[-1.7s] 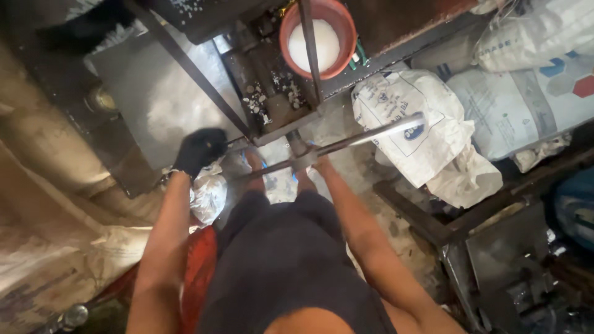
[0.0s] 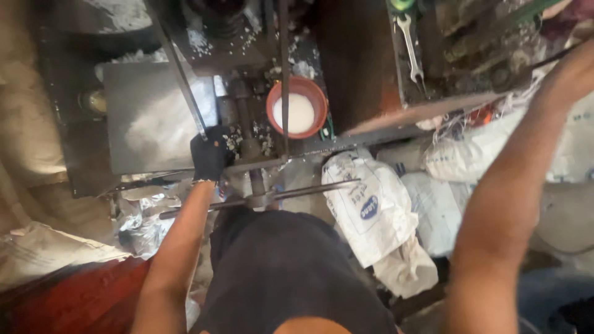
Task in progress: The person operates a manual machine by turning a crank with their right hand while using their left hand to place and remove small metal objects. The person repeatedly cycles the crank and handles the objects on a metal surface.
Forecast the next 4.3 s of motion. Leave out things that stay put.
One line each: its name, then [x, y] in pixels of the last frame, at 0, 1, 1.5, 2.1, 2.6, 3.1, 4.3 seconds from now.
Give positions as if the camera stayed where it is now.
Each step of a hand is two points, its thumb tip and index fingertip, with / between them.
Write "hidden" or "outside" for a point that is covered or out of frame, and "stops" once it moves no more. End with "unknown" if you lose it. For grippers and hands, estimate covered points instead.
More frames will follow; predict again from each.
green machine lever: hidden [542, 3] [534, 14] [530, 27] [542, 10] outside hidden
left hand: [219, 131]/[226, 128] [225, 130]/[231, 127] [225, 128]/[231, 133] [224, 133]/[228, 131] [225, 129]/[231, 132] [225, 126]/[228, 124] [195, 206]/[192, 204]

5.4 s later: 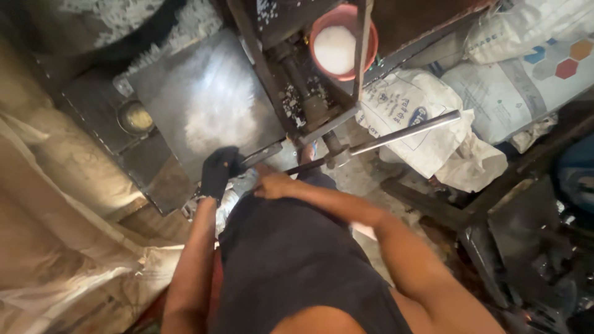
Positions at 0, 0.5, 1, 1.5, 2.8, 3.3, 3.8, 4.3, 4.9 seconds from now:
steel mold half with pins: hidden hidden hidden [214, 110] [216, 119] [209, 118] [209, 118] [209, 118] [212, 130]
steel mold half without pins: hidden hidden hidden [227, 116] [224, 124] [228, 128] [246, 102] hidden hidden
left hand: [233, 154]/[239, 153] [267, 84]/[255, 70] [254, 84]/[238, 68] [230, 128]/[201, 112] [200, 134]/[192, 129] [215, 173]/[208, 160] [250, 111]/[244, 103] [261, 69]/[255, 58] [232, 147]/[192, 115]
right hand: [256, 195]/[253, 191] [316, 38]/[313, 37] [303, 48]/[300, 48] [290, 41]/[290, 39] [266, 142]/[267, 132] [223, 150]/[233, 103] [291, 127]/[290, 121] [316, 101]/[319, 96] [310, 98]/[311, 95]

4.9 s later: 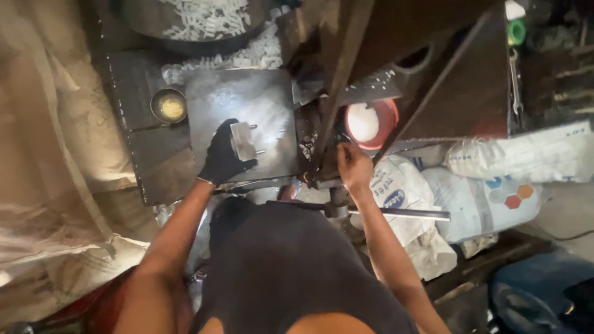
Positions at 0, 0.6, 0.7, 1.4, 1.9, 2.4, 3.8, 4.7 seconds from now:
steel mold half with pins: [243, 141] [269, 145] [284, 135] [280, 145] [243, 132] [243, 132] [238, 142] [243, 131]
left hand: [256, 163]/[234, 121] [274, 144]/[274, 116] [280, 161]/[275, 113] [277, 156]/[281, 122] [234, 116]/[233, 109] [227, 114]/[229, 110] [247, 149]/[230, 139] [305, 99]/[303, 87]
right hand: [341, 148]/[342, 146] [345, 147]/[347, 145] [345, 149]/[347, 146] [343, 154]/[345, 151] [271, 157]/[270, 156] [255, 144]/[252, 145] [247, 125]/[241, 120] [344, 150]/[346, 148]

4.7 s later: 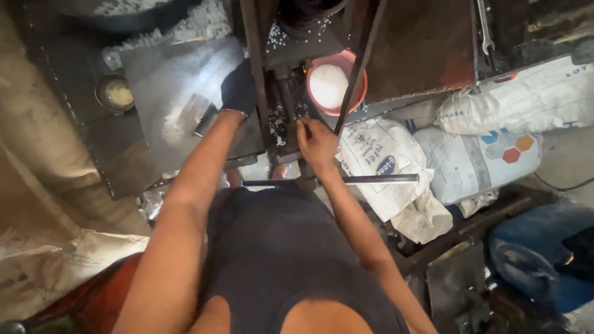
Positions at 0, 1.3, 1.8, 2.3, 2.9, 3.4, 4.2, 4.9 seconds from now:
steel T-bar crank handle: [312, 181] [312, 181] [312, 181] [312, 181] [312, 181] [288, 184] [299, 176] [307, 180]
steel mold half with pins: [195, 114] [198, 109] [244, 72] [260, 55] hidden hidden hidden hidden
steel mold half without pins: hidden [204, 116] [249, 78] [263, 58] hidden hidden hidden hidden
left hand: [256, 71]/[253, 59] [206, 129]/[179, 107] [245, 91]/[227, 64] [257, 69]/[247, 55] [235, 90]/[239, 90] [220, 143]/[224, 141] [254, 194]/[242, 173] [281, 123]/[282, 119]
right hand: [300, 122]/[302, 119] [220, 117]/[224, 105] [303, 122]/[307, 121] [301, 113]/[305, 118] [304, 137]/[308, 136] [302, 168]/[302, 167] [404, 130]/[391, 147] [429, 123]/[422, 128]

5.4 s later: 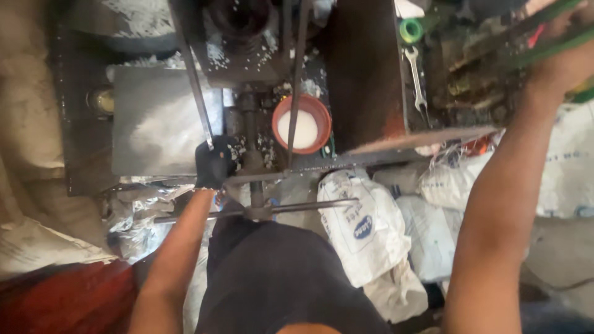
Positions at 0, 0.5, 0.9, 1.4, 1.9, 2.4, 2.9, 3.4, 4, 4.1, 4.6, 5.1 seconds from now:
steel T-bar crank handle: [260, 212] [260, 212] [260, 212] [260, 212] [260, 212] [260, 212] [260, 212] [256, 206] [270, 206] [269, 203] [268, 200] [260, 199]
green machine lever: [543, 48] [532, 52] [524, 64] [519, 63] [525, 67] [530, 42] [513, 44] [513, 44] hidden hidden hidden hidden
left hand: [226, 142]/[233, 141] [230, 140]/[236, 139] [228, 141]/[232, 136] [228, 134]/[232, 139] [224, 135]/[227, 139] [229, 138]/[236, 138] [226, 146]/[228, 145] [196, 217]/[190, 213] [211, 206]/[205, 205] [214, 200]/[210, 199] [209, 168]/[220, 162] [191, 144]/[195, 135]
right hand: [584, 5]/[582, 10] [579, 10]/[567, 21] [564, 27]/[550, 40] [551, 32]/[542, 38] [556, 40]/[547, 39] [536, 43]/[535, 53] [557, 95]/[542, 116] [418, 156]/[431, 150] [382, 178]/[368, 189] [379, 182]/[362, 196] [158, 204]/[162, 202] [218, 145]/[217, 153]

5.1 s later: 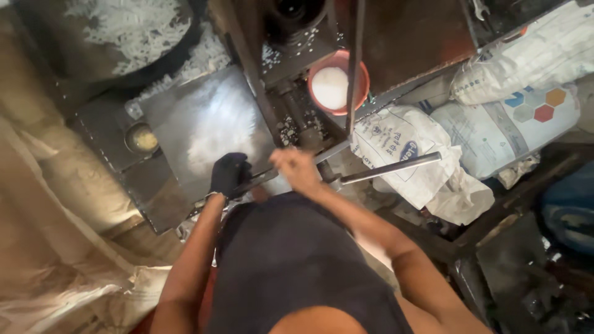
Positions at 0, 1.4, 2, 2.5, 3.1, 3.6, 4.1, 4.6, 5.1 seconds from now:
steel mold half with pins: hidden [187, 149] [188, 151] [188, 151] [188, 151] [198, 159] [231, 155] [241, 151] [235, 148]
steel mold half without pins: hidden [206, 150] [221, 161] [234, 124] hidden hidden hidden hidden hidden
left hand: [245, 162]/[243, 153] [193, 171]/[173, 160] [207, 202]/[199, 185] [237, 133]/[231, 119] [236, 100]/[233, 96] [221, 174]/[188, 139] [212, 138]/[229, 131] [254, 163]/[234, 123] [240, 163]/[229, 131]
right hand: [276, 158]/[276, 164] [237, 175]/[234, 156] [215, 178]/[220, 135] [290, 139]/[291, 135] [300, 133]/[300, 129] [302, 131]/[304, 127] [312, 130]/[314, 125] [306, 133]/[307, 130] [306, 136]/[307, 130]

